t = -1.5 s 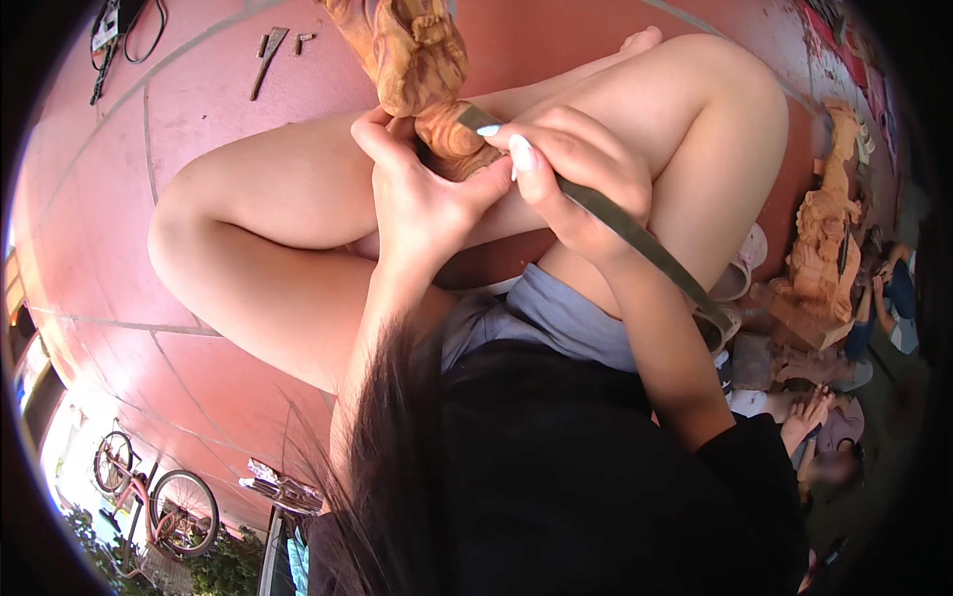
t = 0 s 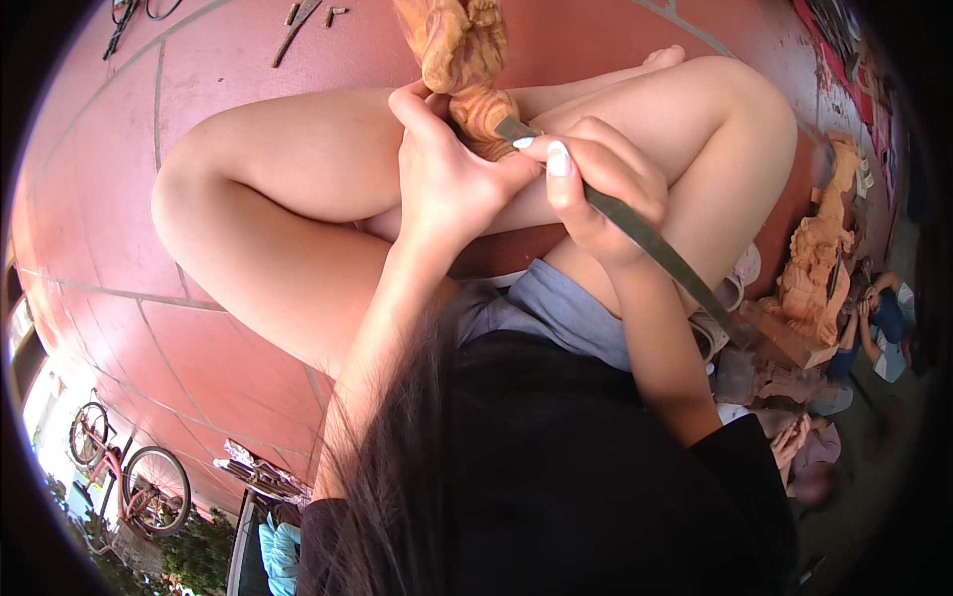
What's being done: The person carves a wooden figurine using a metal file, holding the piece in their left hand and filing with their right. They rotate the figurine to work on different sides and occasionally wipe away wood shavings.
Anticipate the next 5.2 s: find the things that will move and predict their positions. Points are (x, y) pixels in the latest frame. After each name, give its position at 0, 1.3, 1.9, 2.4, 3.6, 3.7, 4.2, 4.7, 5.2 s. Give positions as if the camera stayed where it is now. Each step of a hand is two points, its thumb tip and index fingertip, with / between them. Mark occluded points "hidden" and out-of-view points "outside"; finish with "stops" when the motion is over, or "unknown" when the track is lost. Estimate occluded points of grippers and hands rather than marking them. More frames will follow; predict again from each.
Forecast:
long flat metal file: (631, 223) (655, 63) (666, 84) (664, 155) (653, 139) (644, 173) (668, 180) (636, 204) (667, 178)
left hand: (542, 141)/(439, 87) (537, 168)/(448, 98) (541, 178)/(443, 94) (543, 181)/(445, 102) (540, 178)/(444, 100) (539, 182)/(443, 107) (539, 177)/(449, 112) (534, 176)/(449, 113) (540, 174)/(454, 106)
right hand: (541, 150)/(540, 142) (546, 42)/(534, 82) (507, 84)/(517, 97) (520, 104)/(540, 127) (507, 94)/(523, 112) (510, 109)/(524, 125) (533, 125)/(550, 143) (522, 134)/(534, 142) (555, 115)/(567, 135)

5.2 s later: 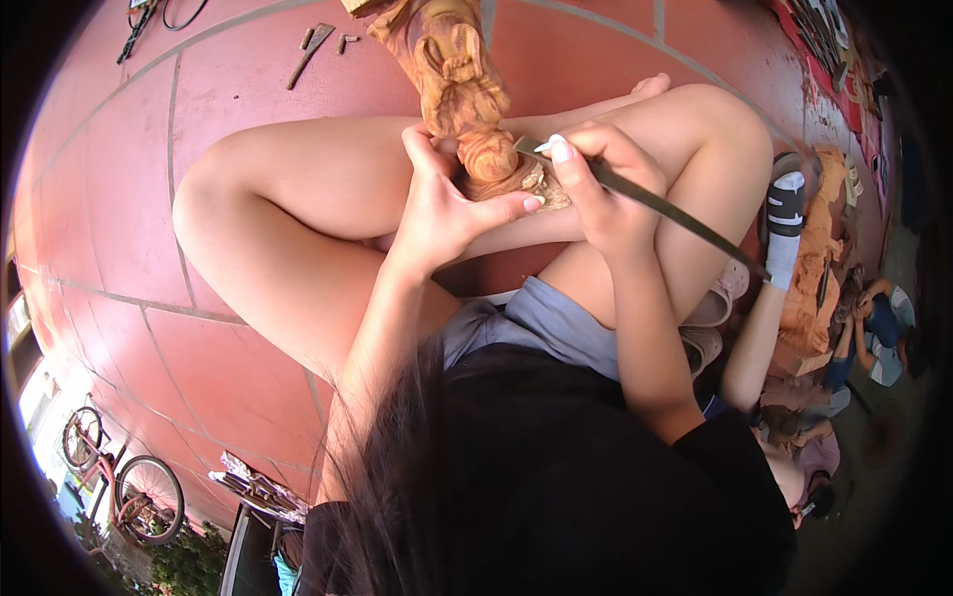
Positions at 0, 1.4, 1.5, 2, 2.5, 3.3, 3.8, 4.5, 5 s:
carved wooden figurine: (459, 86) (450, 89) (450, 89) (444, 85) (449, 87) (455, 88) (458, 80) (455, 79) (423, 76)
long flat metal file: (648, 200) (651, 207) (645, 200) (638, 189) (651, 195) (643, 199) (633, 202) (659, 157) (663, 149)
left hand: (536, 198)/(460, 135) (530, 207)/(454, 133) (529, 203)/(452, 134) (524, 204)/(449, 136) (525, 201)/(450, 129) (529, 199)/(456, 132) (531, 178)/(456, 127) (499, 153)/(454, 123) (437, 119)/(456, 109)
right hand: (549, 147)/(560, 164) (591, 143)/(560, 177) (587, 143)/(557, 174) (567, 125)/(537, 154) (598, 129)/(554, 160) (592, 137)/(556, 164) (572, 137)/(541, 157) (609, 91)/(574, 99) (641, 88)/(586, 85)

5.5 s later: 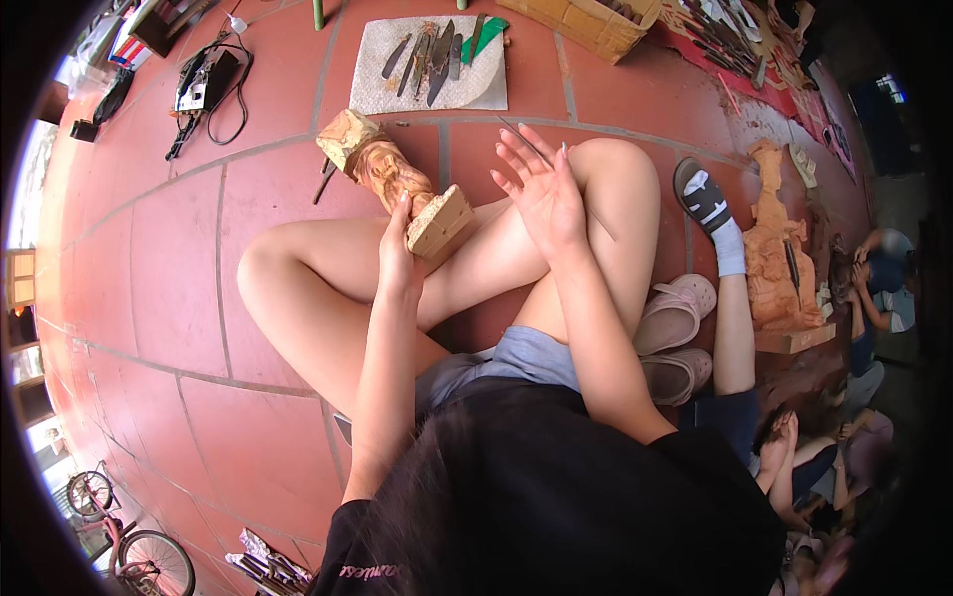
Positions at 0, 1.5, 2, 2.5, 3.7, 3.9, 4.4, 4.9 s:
carved wooden figurine: (395, 179) (406, 181) (438, 182) (441, 120) (460, 219) (459, 224) (449, 233) (449, 234)
long flat metal file: (563, 182) (517, 213) (589, 121) (558, 57) (589, 251) (572, 275) (550, 205) (543, 223)
left hand: (400, 197)/(428, 192) (419, 208)/(454, 210) (453, 242)/(403, 205) (557, 290)/(528, 215) (453, 249)/(513, 253) (474, 276)/(502, 277) (483, 303)/(480, 275) (480, 299)/(480, 273)
right hand: (564, 147)/(520, 130) (484, 181)/(472, 180) (517, 83)/(503, 94) (506, 25)/(501, 32) (544, 242)/(534, 236) (538, 289)/(522, 268) (572, 174)/(508, 186) (499, 229)/(489, 226)

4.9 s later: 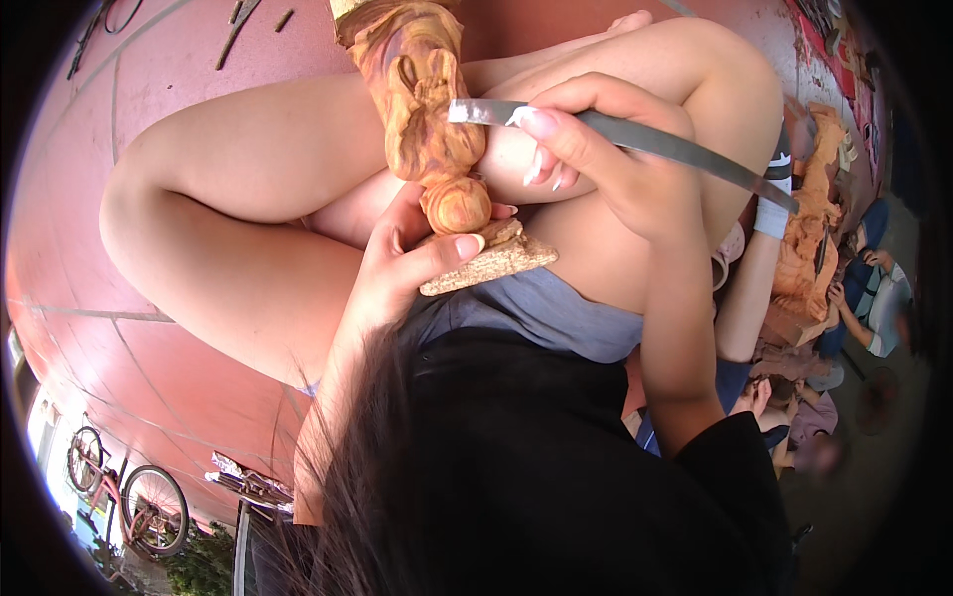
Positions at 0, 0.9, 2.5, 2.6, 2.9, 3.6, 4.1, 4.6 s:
long flat metal file: (628, 134) (624, 172) (620, 239) (612, 234) (624, 225) (632, 222) (634, 211) (634, 226)
left hand: (477, 240)/(474, 175) (482, 228)/(483, 161) (522, 212)/(488, 166) (523, 210)/(490, 166) (525, 209)/(495, 168) (522, 207)/(492, 164) (524, 210)/(492, 168) (506, 222)/(480, 167)
right hand: (537, 122)/(512, 108) (489, 158)/(492, 138) (502, 173)/(503, 167) (500, 171)/(501, 166) (506, 164)/(505, 161) (500, 164)/(504, 160) (506, 156)/(505, 157) (506, 165)/(516, 171)

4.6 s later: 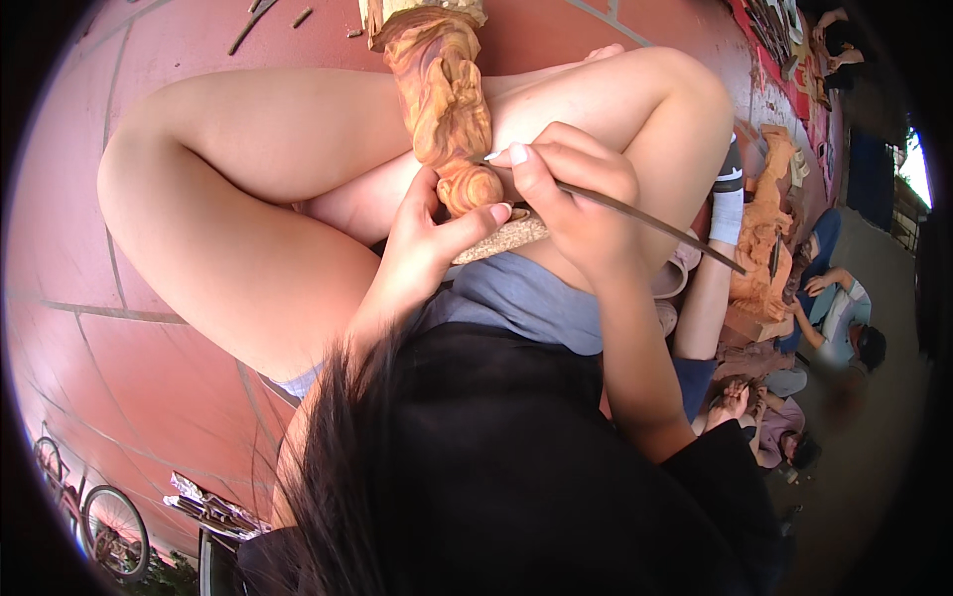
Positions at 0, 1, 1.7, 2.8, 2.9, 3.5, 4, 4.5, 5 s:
long flat metal file: (616, 204) (599, 224) (603, 243) (575, 262) (574, 265) (576, 272) (575, 250) (587, 263) (568, 256)
left hand: (504, 208)/(475, 167) (480, 219)/(469, 174) stops
right hand: (513, 153)/(518, 161) (516, 164)/(508, 165) (516, 167)/(513, 181) (508, 198)/(510, 162) (509, 198)/(512, 162) (506, 207)/(509, 175) (510, 199)/(513, 168) (509, 206)/(499, 173) (510, 202)/(489, 170)

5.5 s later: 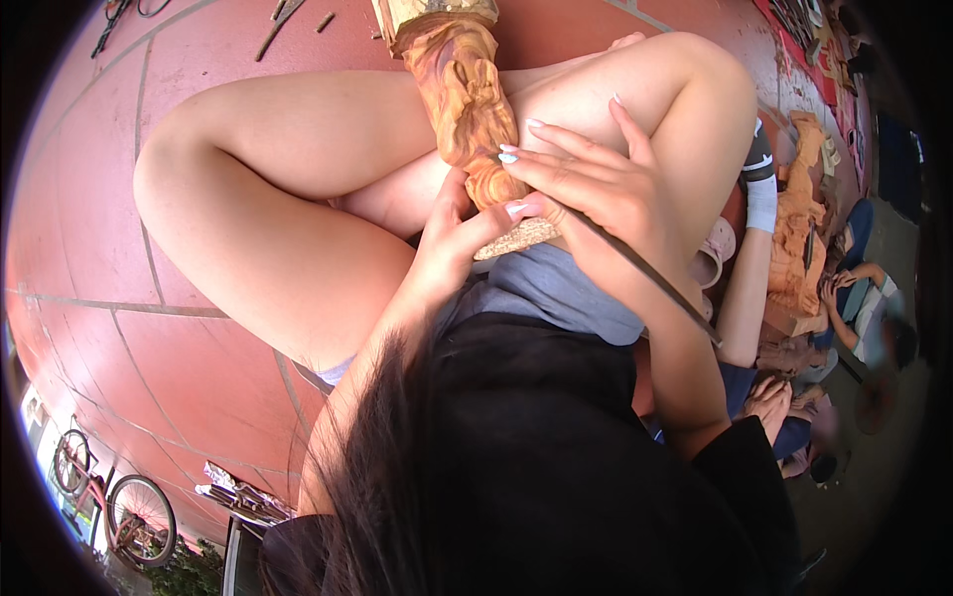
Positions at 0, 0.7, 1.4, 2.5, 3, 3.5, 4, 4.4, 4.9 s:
long flat metal file: (610, 241) (627, 228) (643, 197) (615, 234) (623, 106) (532, 80) (528, 92) (582, 90) (681, 115)
left hand: (517, 206)/(499, 157) (544, 188)/(504, 160) (544, 190)/(505, 169) (522, 213)/(495, 165) (525, 228)/(502, 173) (527, 226)/(494, 170) (532, 229)/(504, 178) (532, 227)/(505, 176) (528, 222)/(506, 176)
right hand: (542, 194)/(518, 160) (548, 185)/(526, 158) (556, 172)/(528, 142) (537, 202)/(517, 176) (533, 163)/(521, 156) (486, 155)/(488, 151) (493, 168)/(490, 154) (509, 159)/(512, 153) (594, 140)/(579, 134)

